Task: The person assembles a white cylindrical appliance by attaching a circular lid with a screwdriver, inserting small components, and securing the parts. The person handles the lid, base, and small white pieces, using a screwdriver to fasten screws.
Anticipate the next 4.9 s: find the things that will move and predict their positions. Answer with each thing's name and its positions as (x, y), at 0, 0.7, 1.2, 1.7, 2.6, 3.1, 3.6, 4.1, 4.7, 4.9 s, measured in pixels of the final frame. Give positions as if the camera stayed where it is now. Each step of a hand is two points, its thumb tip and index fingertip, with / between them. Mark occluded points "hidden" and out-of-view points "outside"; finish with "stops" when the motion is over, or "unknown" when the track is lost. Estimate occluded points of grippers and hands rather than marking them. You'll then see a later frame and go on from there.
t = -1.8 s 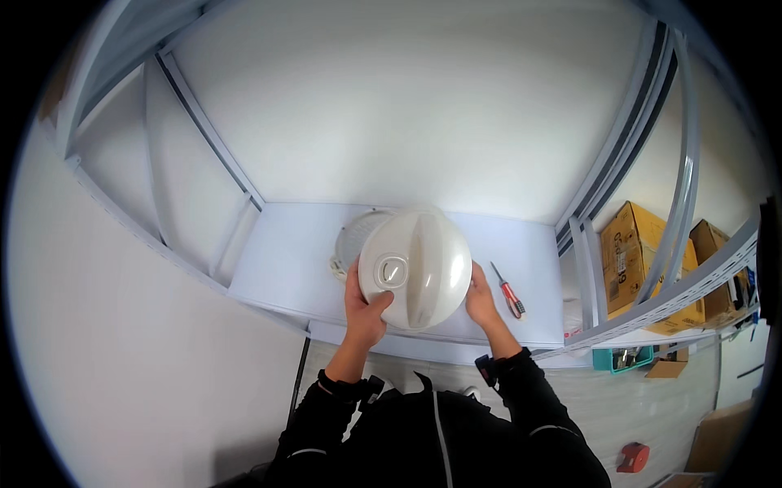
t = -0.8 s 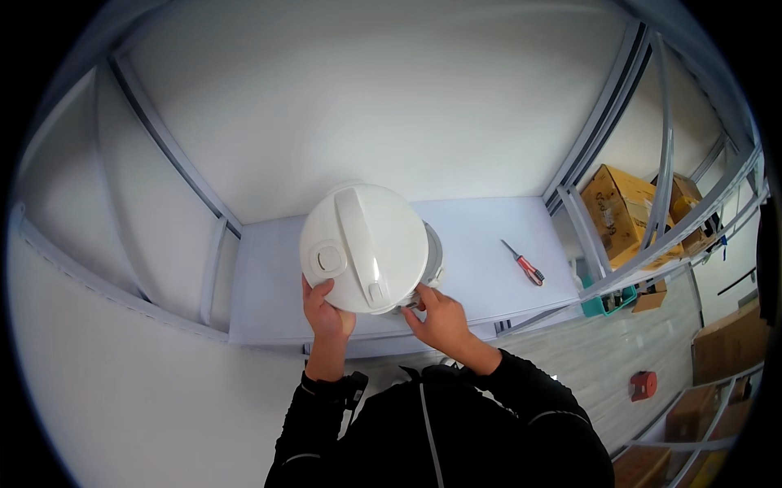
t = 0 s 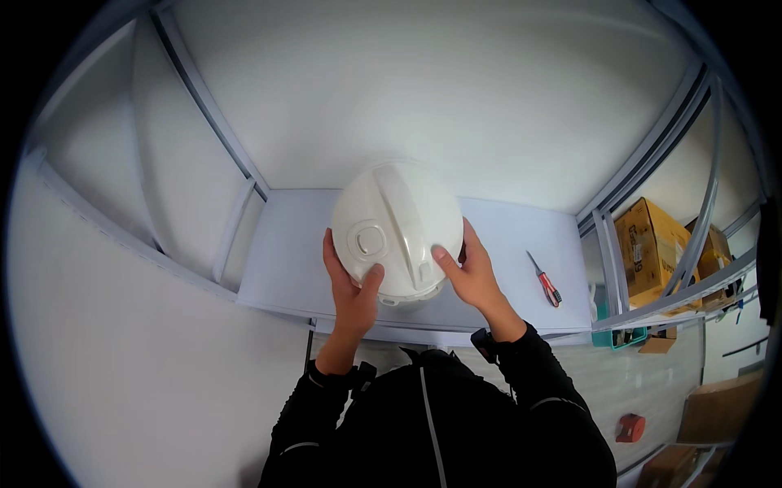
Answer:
white round cooker lid with handle: (397, 229) (402, 247) (400, 250) (399, 251) (399, 251) (404, 255) (412, 255) stops
left hand: (376, 267)/(333, 230) (387, 280)/(349, 253) (386, 281)/(346, 256) (387, 284)/(346, 257) (382, 281)/(354, 253) (366, 260)/(353, 233) (361, 245)/(356, 236) (401, 301)/(362, 243) stops
right hand: (434, 248)/(445, 213) (435, 247)/(452, 219) (432, 249)/(451, 223) (432, 250)/(450, 222) (432, 253)/(451, 231) (453, 246)/(473, 223) (444, 284)/(461, 271) (388, 276)/(399, 250) (386, 275)/(401, 259) (389, 272)/(405, 259)

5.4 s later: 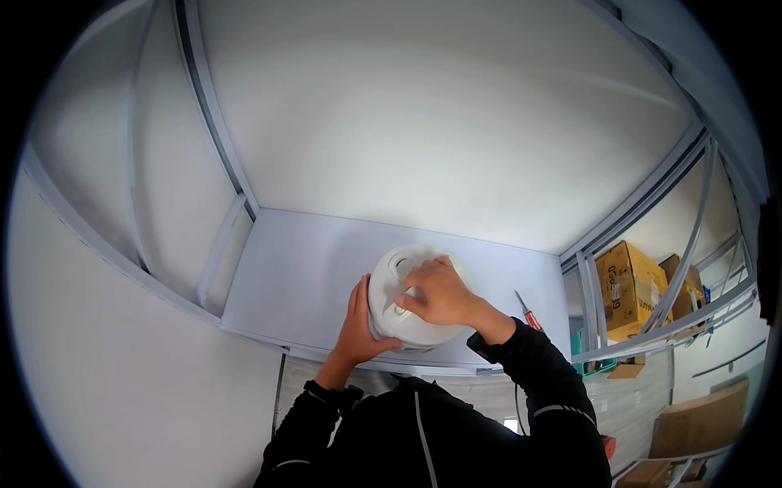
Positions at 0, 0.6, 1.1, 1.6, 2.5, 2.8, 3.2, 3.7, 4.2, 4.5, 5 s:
white round cooker lid with handle: (419, 293) (432, 281) (415, 292) (415, 295) (415, 293) stops
right hand: (398, 302)/(412, 295) (424, 273)/(434, 275) (394, 308)/(412, 295) (395, 309)/(410, 299) (393, 311)/(409, 301) (392, 313)/(411, 301) (396, 309)/(414, 299) stops

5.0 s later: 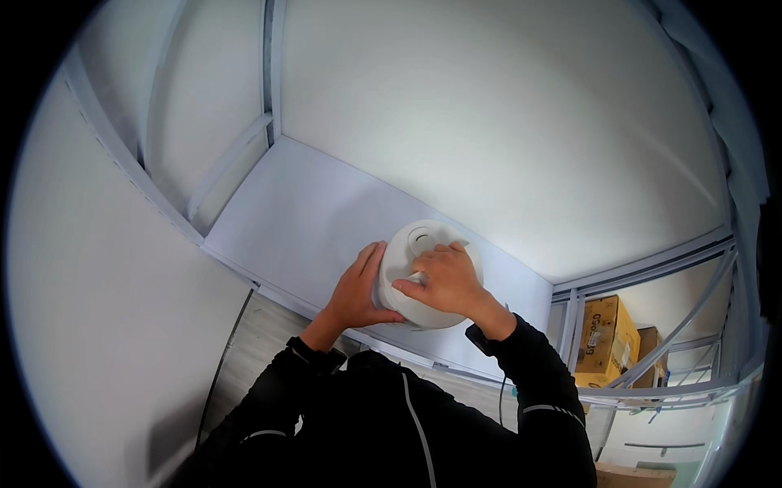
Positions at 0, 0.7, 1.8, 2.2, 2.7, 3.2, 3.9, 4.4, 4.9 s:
white round cooker lid with handle: (430, 273) (434, 273) (510, 231) (508, 229) (520, 233) stops
white cylindrical rice cooker body: (413, 311) (414, 311) (423, 276) stops
red and black screwdriver: (507, 309) (507, 309) (507, 309) (511, 316) (515, 325) (518, 331) (533, 334) (552, 353) (463, 286)
left hand: (404, 319)/(381, 243) (402, 322)/(381, 243) (396, 310)/(395, 267) (392, 305)/(394, 264) (416, 318)/(426, 293) (478, 348)/(491, 330) (494, 337)/(502, 327) (426, 320)/(431, 304) (396, 308)/(396, 260)
right hand: (399, 287)/(421, 278) (405, 282)/(425, 279) (548, 204)/(510, 194) (549, 220)/(519, 212) (542, 291)/(543, 272) (503, 331)/(520, 318) (523, 345)/(532, 334) (534, 352)/(554, 331) (452, 294)/(471, 273)

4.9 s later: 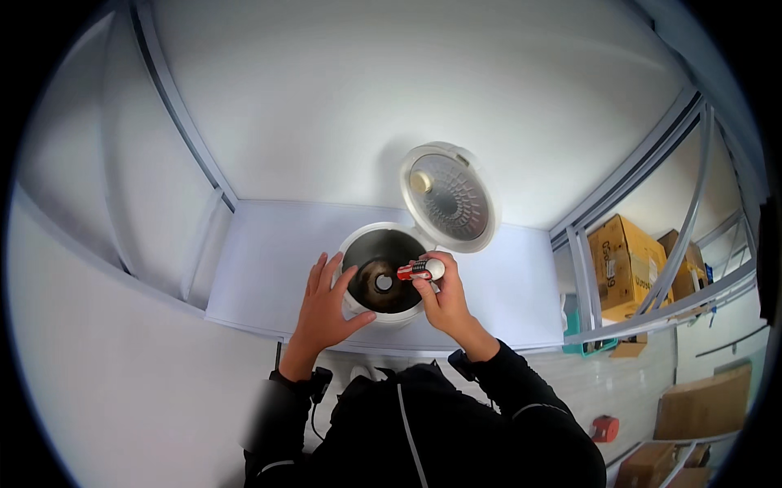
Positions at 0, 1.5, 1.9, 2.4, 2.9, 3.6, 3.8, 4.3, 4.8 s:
white round cooker lid with handle: (450, 196) (450, 196) (450, 196) (446, 195) (403, 240) (391, 269) (391, 267) (389, 270) (384, 271)
red and black screwdriver: (415, 271) (399, 277) (440, 278) (504, 246) (467, 274) (449, 304) (459, 282) (451, 284) (460, 276)
right hand: (415, 282)/(426, 255) (390, 283)/(401, 259) (434, 285)/(450, 253) (471, 239)/(496, 227) (442, 275)/(455, 256) (428, 312)/(435, 292) (433, 286)/(441, 265) (427, 288)/(432, 268) (434, 273)/(439, 252)

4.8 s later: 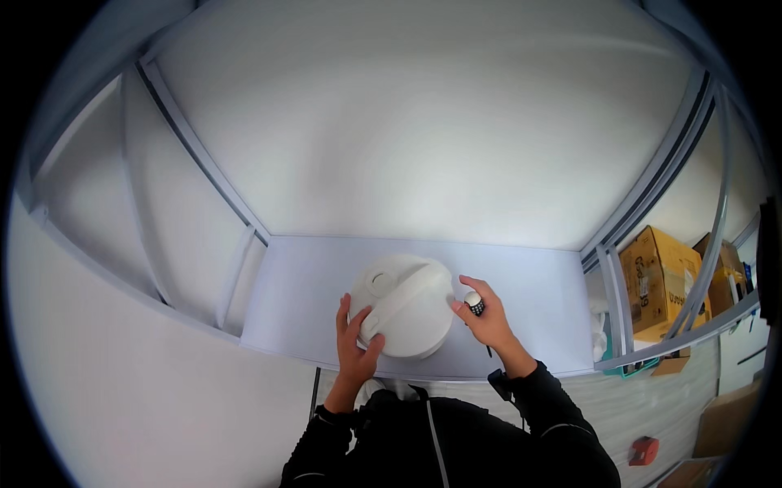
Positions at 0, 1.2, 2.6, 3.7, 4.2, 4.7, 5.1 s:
white round cooker lid with handle: (402, 305) (390, 298) (327, 361) (505, 328) (510, 332) (523, 332) (517, 332)
red and black screwdriver: (477, 309) (473, 301) (403, 368) (547, 339) (547, 330) (544, 339) (536, 342)
small cream valve cap: hidden hidden (350, 372) (530, 341) (535, 337) (546, 334) (541, 333)
left hand: (380, 337)/(365, 308) (361, 325)/(349, 304) (309, 375)/(331, 349) (461, 316)/(471, 320) (486, 352)/(476, 357) (522, 344)/(523, 324) (526, 359)/(529, 324)
right hand: (452, 306)/(459, 284) (448, 300)/(452, 277) (377, 370)/(388, 330) (534, 337)/(540, 327) (536, 330)/(543, 323) (534, 341)/(546, 324) (531, 343)/(539, 331)

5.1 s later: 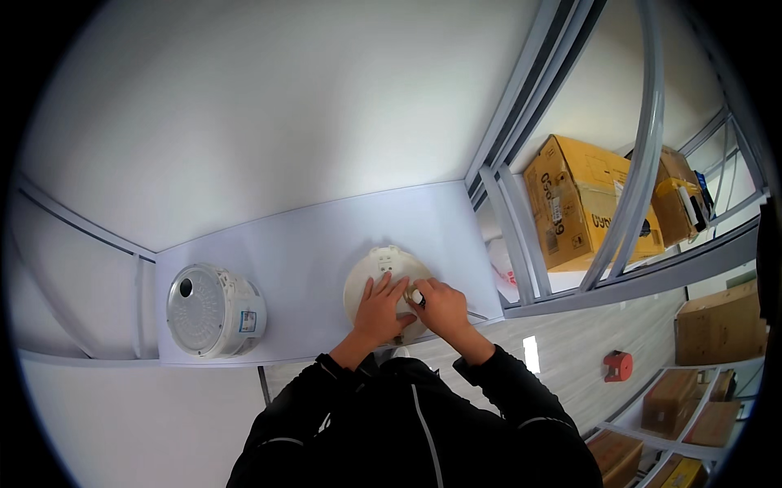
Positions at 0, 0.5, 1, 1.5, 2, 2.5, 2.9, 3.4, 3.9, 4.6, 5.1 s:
white round cooker lid with handle: (387, 293) (390, 293) (390, 294) (388, 289) (388, 289) (387, 289) (386, 291) (386, 290) (368, 289) stops
red and black screwdriver: (418, 298) (445, 285) (463, 296) (452, 278) (423, 305) (416, 299) (452, 274) (472, 288) (477, 285) (428, 279) (425, 277)
small cream valve cap: (409, 293) (436, 282) (455, 294) (443, 271) (443, 271) (443, 271) (443, 271) (443, 271) (443, 271) hidden hidden
small white sealing ring: hidden (414, 290) (414, 290) (414, 290) (411, 290) (409, 288) (436, 276) (459, 292) hidden hidden hidden
left hand: (412, 318)/(406, 279) (413, 318)/(408, 279) (412, 317)/(408, 279) (412, 315)/(407, 278) (411, 315)/(406, 278) (412, 313)/(406, 276) (409, 314)/(403, 278) (405, 316)/(407, 282) (389, 303)/(390, 285) (399, 313)/(398, 279) (398, 313)/(399, 279)
right hand: (413, 301)/(418, 285) (434, 289)/(440, 267) (453, 297)/(462, 281) (443, 283)/(455, 273) (415, 308)/(417, 294) (412, 301)/(409, 287) (443, 277)/(450, 267) (466, 294)/(474, 281) (464, 292)/(475, 268) (422, 290)/(432, 264) (420, 288)/(429, 257)

